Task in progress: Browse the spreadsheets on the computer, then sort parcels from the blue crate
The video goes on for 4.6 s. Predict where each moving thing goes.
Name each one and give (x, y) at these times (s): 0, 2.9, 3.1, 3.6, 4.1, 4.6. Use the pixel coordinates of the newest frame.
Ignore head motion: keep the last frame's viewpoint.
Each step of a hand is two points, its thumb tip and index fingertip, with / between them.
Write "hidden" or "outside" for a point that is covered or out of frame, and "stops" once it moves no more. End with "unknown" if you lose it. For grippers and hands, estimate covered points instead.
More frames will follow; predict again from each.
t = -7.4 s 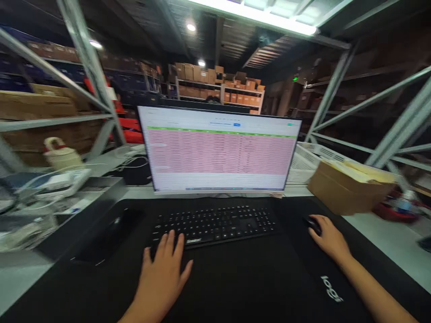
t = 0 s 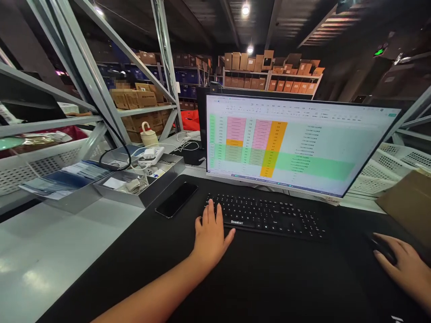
black computer mouse: (383, 249) (383, 245) (381, 244) (379, 243) (380, 239) (376, 240)
right hand: (375, 248)/(372, 235) (376, 246)/(379, 233) (377, 247)/(378, 233) (377, 246)/(377, 233) (380, 242)/(378, 231) (388, 248)/(380, 234)

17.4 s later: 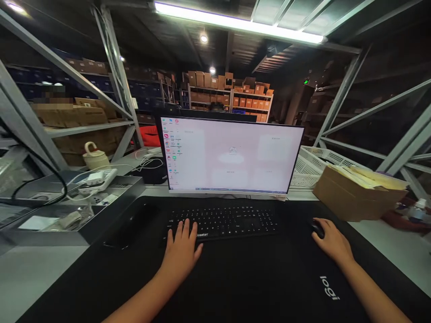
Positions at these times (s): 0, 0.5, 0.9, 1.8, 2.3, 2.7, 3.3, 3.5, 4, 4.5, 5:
black computer mouse: (317, 228) (315, 228) (314, 228) (313, 226) (315, 224) (314, 224) (313, 223) (314, 223) (312, 222) stops

